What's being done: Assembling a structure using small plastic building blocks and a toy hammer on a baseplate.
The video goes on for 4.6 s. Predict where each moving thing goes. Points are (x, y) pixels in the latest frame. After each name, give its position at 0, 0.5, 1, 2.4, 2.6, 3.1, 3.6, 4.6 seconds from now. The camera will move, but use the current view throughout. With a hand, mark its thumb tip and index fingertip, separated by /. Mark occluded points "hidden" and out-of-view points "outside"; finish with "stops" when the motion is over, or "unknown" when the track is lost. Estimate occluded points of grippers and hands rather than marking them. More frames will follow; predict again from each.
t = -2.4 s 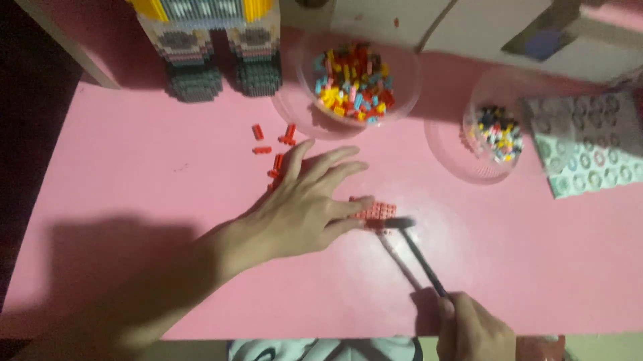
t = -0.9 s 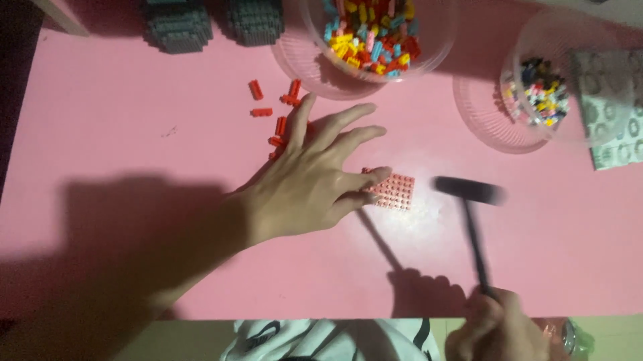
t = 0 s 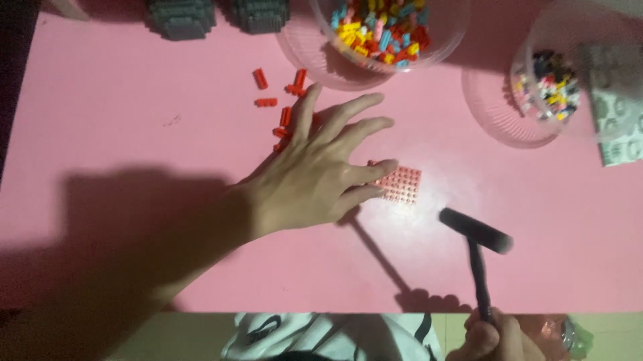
black toy hammer: (479, 277) (460, 221) (510, 207) hidden (508, 198) stops
small red building brick: (285, 116) (285, 116) (285, 116) (460, 174) (432, 196) (346, 263) (336, 199) hidden
small red building brick: (280, 132) (280, 132) (280, 132) (280, 132) (286, 137) (300, 148) (304, 138) (344, 194)
left hand: (380, 191)/(393, 170) (384, 192)/(385, 176) (390, 194)/(380, 163) (403, 173)/(399, 123) (306, 144)/(302, 108) (301, 159)/(290, 149) (309, 149)/(286, 149) (344, 199)/(345, 206)
right hand: (494, 321)/(476, 318) (456, 273)/(457, 280) (519, 249)/(526, 260) (476, 180)/(467, 181) (482, 243)/(464, 222) (346, 272)/(317, 257) (333, 204)/(323, 190) (362, 218)/(368, 221)

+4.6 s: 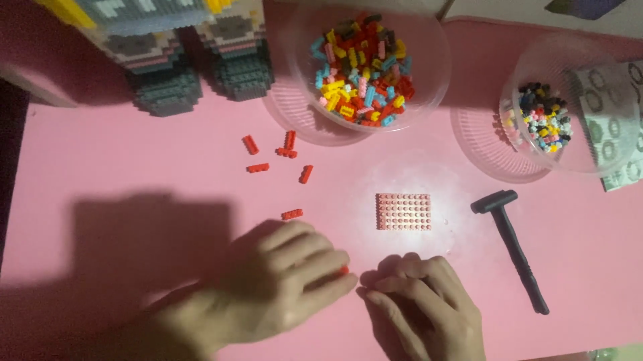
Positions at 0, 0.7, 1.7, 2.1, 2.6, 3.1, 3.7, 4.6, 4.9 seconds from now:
small red building brick: hidden hidden (362, 277) (358, 274) (376, 282) (399, 292) (386, 274) (376, 277) (374, 275)
small red building brick: (344, 270) (330, 265) (345, 277) (346, 282) (352, 281) (359, 281) (368, 283) (369, 276) (367, 274)
left hand: (345, 270)/(346, 276) (347, 266)/(324, 275) (356, 276)/(344, 259) (353, 267)/(341, 262) (365, 298)/(342, 296) (376, 287)/(343, 271) (376, 273)/(361, 274) (367, 265)/(372, 262) (367, 271)/(361, 262)
right hand: (365, 286)/(371, 289) (360, 264)/(362, 263) (364, 302)/(366, 264) (361, 294)/(363, 280) (342, 293)/(356, 275) (381, 280)/(397, 302) (392, 292)/(384, 256) (379, 292)/(373, 264) (378, 290)/(372, 261)

